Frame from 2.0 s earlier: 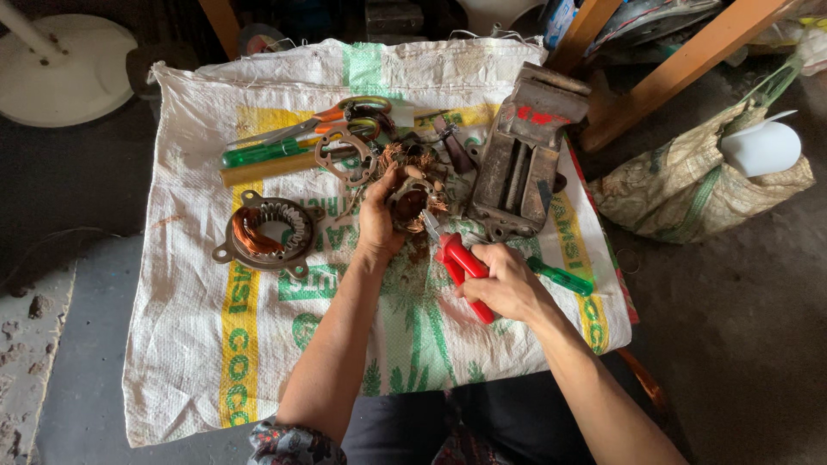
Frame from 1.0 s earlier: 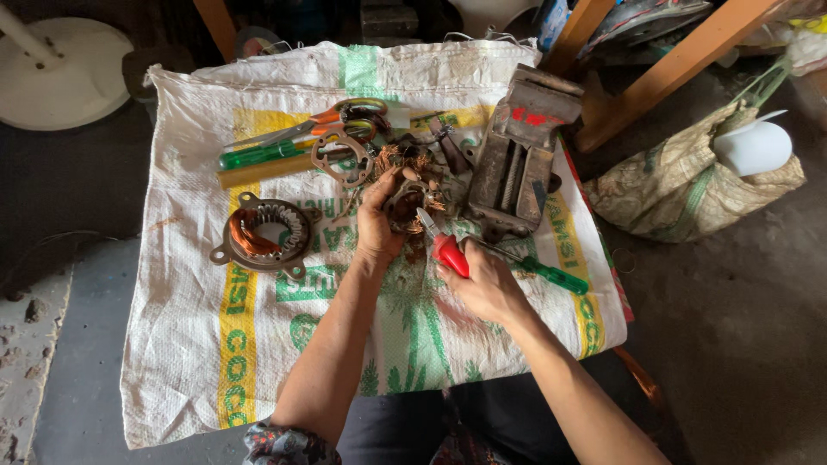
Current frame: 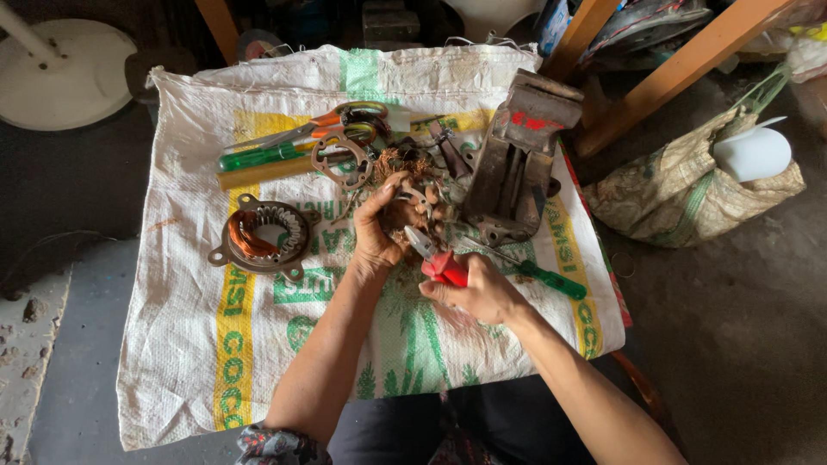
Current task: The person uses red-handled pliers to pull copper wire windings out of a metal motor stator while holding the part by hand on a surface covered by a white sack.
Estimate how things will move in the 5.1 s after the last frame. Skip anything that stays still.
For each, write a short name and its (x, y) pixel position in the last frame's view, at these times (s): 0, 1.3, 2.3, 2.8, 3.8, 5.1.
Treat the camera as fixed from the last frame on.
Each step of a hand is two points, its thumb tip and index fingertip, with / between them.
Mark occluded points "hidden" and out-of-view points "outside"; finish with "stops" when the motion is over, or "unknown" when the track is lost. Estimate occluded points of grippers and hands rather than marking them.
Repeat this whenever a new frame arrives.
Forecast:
red-handled pliers: (441, 265) (459, 248) (454, 252) (453, 252) (435, 253) (458, 267)
left hand: (388, 186)/(407, 172) (394, 184)/(411, 176) (392, 184)/(406, 176) (399, 191)/(413, 180) (379, 189)/(392, 178) (399, 197)/(431, 191)
right hand: (424, 290)/(434, 281) (465, 288)/(455, 262) (473, 304)/(473, 261) (476, 305)/(475, 259) (459, 274)/(456, 259) (477, 301)/(457, 283)

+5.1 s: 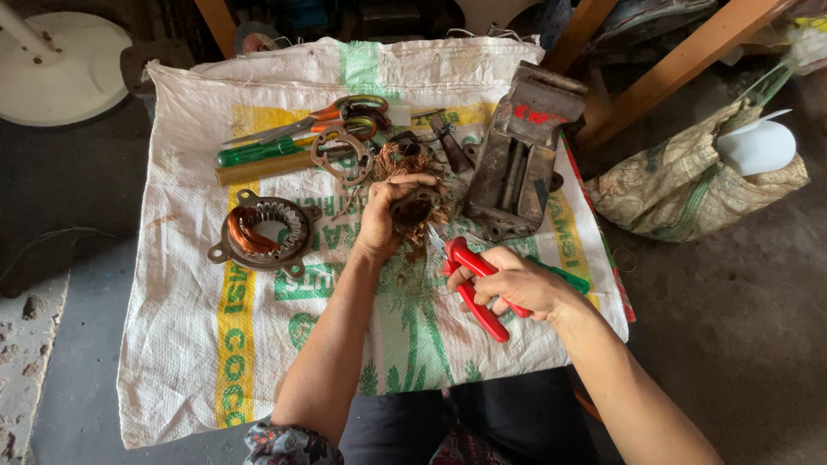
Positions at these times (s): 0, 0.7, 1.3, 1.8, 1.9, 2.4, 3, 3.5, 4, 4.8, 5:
red-handled pliers: (461, 260) (463, 255) (446, 255) (456, 254) (456, 254) (450, 252) (447, 242) (452, 245) (448, 244) (447, 222) (444, 222)
small metal stator with frayed copper windings: (416, 208) (422, 211) (404, 203) (404, 205) (403, 205) (404, 204) (408, 205) (410, 201) (405, 201) (414, 178) (411, 174)
left hand: (402, 188)/(434, 182) (412, 192)/(432, 188) (368, 164)/(400, 164) (372, 165)/(405, 172) (370, 164)/(404, 172) (372, 165)/(408, 175) (386, 170)/(413, 179) (385, 172)/(413, 175) (380, 166)/(406, 164) (410, 162)/(418, 129) (394, 150)/(408, 139)
right hand: (480, 294)/(460, 275) (479, 283)/(455, 274) (462, 289)/(448, 254) (477, 290)/(479, 279) (478, 293)/(484, 289) (469, 289)/(478, 286) (460, 275)/(457, 271) (428, 261)/(459, 254) (433, 283)/(467, 272) (418, 257)/(444, 241) (415, 261)/(443, 245)

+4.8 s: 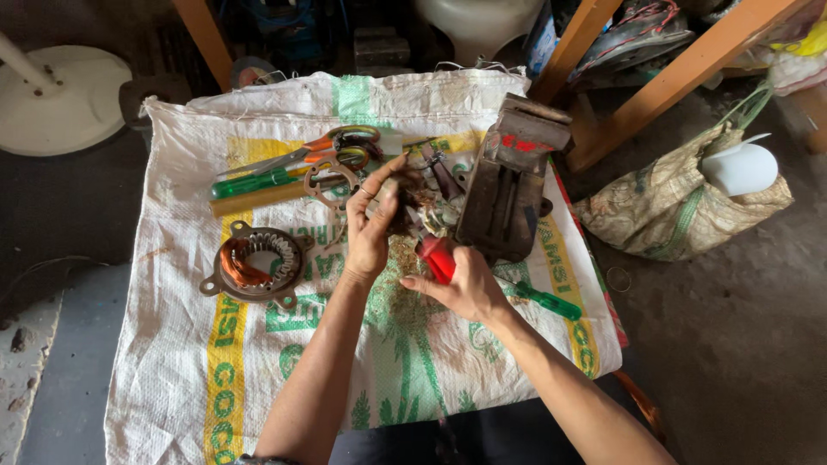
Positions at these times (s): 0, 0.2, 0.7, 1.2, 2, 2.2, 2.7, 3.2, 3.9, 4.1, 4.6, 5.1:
red-handled pliers: (435, 252) (433, 251) (427, 256) (425, 255) (437, 251) (441, 251) (437, 249) (438, 255) (438, 258) (441, 261) (445, 256) (461, 253)
left hand: (396, 197)/(404, 164) (381, 184)/(396, 173) (372, 186)/(387, 171) (369, 194)/(388, 173) (375, 188)/(398, 177) (377, 191)/(399, 181) (385, 194)/(408, 183) (396, 193)/(410, 183) (394, 196)/(413, 179) (399, 195)/(419, 186) (387, 187)/(411, 181) (373, 184)/(394, 183)
right hand: (407, 287)/(433, 270) (405, 291)/(432, 274) (402, 294)/(431, 276) (433, 274)/(441, 248) (453, 285)/(442, 273) (457, 284)/(429, 272) (446, 275)/(443, 264) (410, 296)/(440, 282) (418, 294)/(438, 275) (424, 293)/(436, 276) (455, 289)/(434, 258) (478, 293)/(482, 259)

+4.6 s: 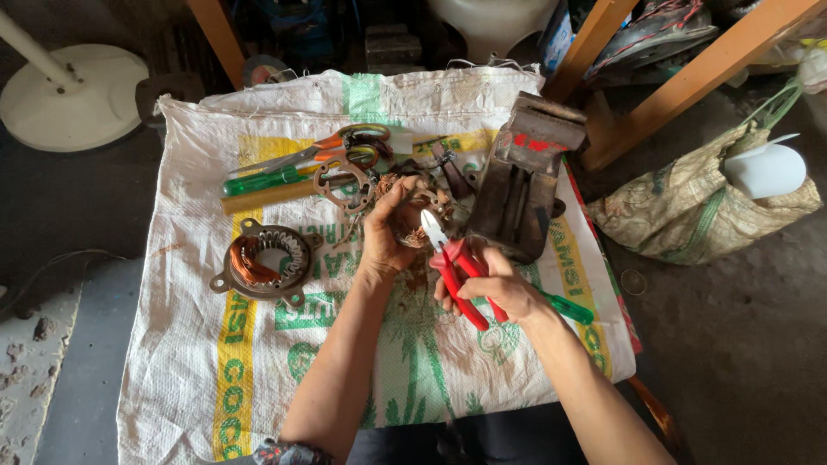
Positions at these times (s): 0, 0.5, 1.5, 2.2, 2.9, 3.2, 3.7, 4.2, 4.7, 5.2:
red-handled pliers: (454, 260) (470, 256) (457, 249) (459, 268) (447, 267) (437, 256) (449, 265) (445, 285) (443, 278) (448, 275)
small metal stator with frayed copper windings: (413, 218) (405, 217) (408, 218) (407, 219) (412, 219) (402, 215) (401, 215) (394, 222) stops
left hand: (396, 189)/(420, 183) (381, 185)/(403, 184) (390, 192)/(407, 180) (386, 196)/(404, 184) (402, 208)/(420, 191) (383, 196)/(398, 182) (381, 202)/(399, 185) (370, 200)/(392, 190) (373, 201)/(392, 190) (379, 207)/(399, 198)
right hand: (463, 293)/(443, 262) (487, 297)/(491, 262) (469, 279)/(477, 271) (482, 317)/(484, 281) (473, 307)/(470, 287) (467, 283)/(462, 263) (465, 306)/(455, 277) (464, 320)/(436, 308) (459, 314)/(439, 305) (468, 315)/(454, 302)

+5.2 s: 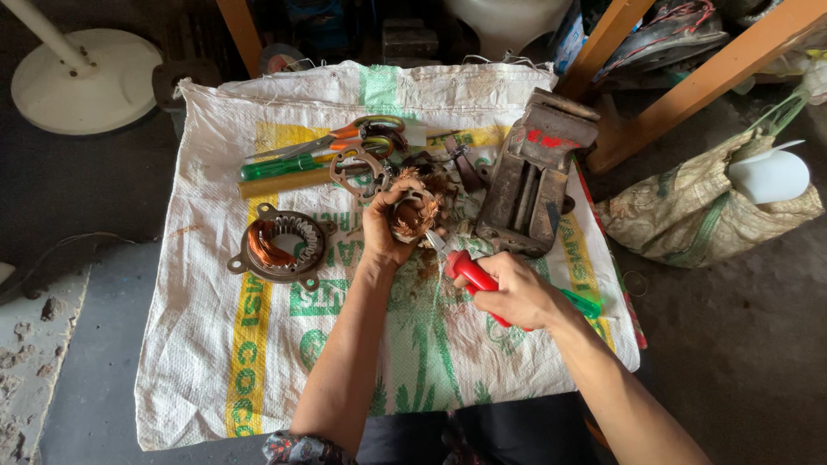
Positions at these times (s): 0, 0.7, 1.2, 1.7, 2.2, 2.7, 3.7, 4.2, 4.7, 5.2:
small metal stator with frayed copper windings: (412, 214) (417, 214) (425, 222) (435, 231) (424, 220) (419, 216) (425, 219) (425, 219) (434, 215) (423, 214)
left hand: (396, 195)/(416, 188) (399, 199)/(430, 184) (417, 205)/(441, 197) (441, 217)/(453, 211) (410, 197)/(432, 190) (402, 191)/(424, 183) (419, 200)/(438, 194) (415, 198)/(435, 192) (450, 203)/(450, 187) (407, 194)/(424, 181)
right hand: (480, 304)/(466, 292) (491, 301)/(499, 296) (480, 298)/(493, 292) (486, 296)/(493, 291) (470, 289)/(482, 294) (481, 299)/(467, 290) (486, 302)/(463, 290) (469, 302)/(475, 296) (478, 303)/(481, 292) (497, 306)/(500, 306)

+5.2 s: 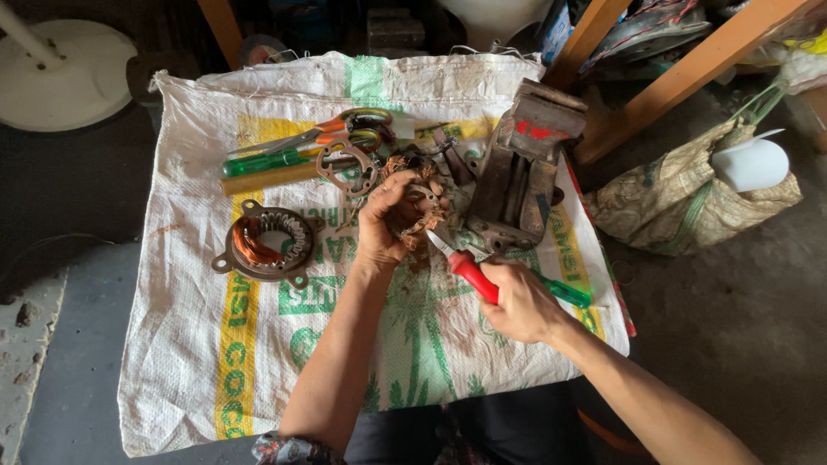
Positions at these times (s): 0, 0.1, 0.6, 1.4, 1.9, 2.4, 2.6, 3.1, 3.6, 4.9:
small metal stator with frayed copper windings: (413, 209) (410, 211) (401, 204) (405, 206) (415, 210) (421, 213) (421, 212) (422, 215) (420, 214) (432, 227)
left hand: (397, 189)/(414, 175) (393, 186)/(413, 173) (379, 179)/(396, 163) (379, 178)/(408, 174) (396, 182)/(419, 178) (401, 185)/(430, 184) (402, 185)/(431, 185) (407, 188)/(434, 188) (404, 184)/(434, 187) (426, 205)/(448, 212)
right hand: (488, 300)/(491, 300) (492, 300)/(496, 292) (480, 296)/(477, 277) (466, 310)/(453, 302) (467, 305)/(460, 301) (477, 302)/(468, 295) (477, 300)/(466, 291) (477, 299)/(468, 293) (475, 303)/(466, 297) (480, 260)/(475, 275)

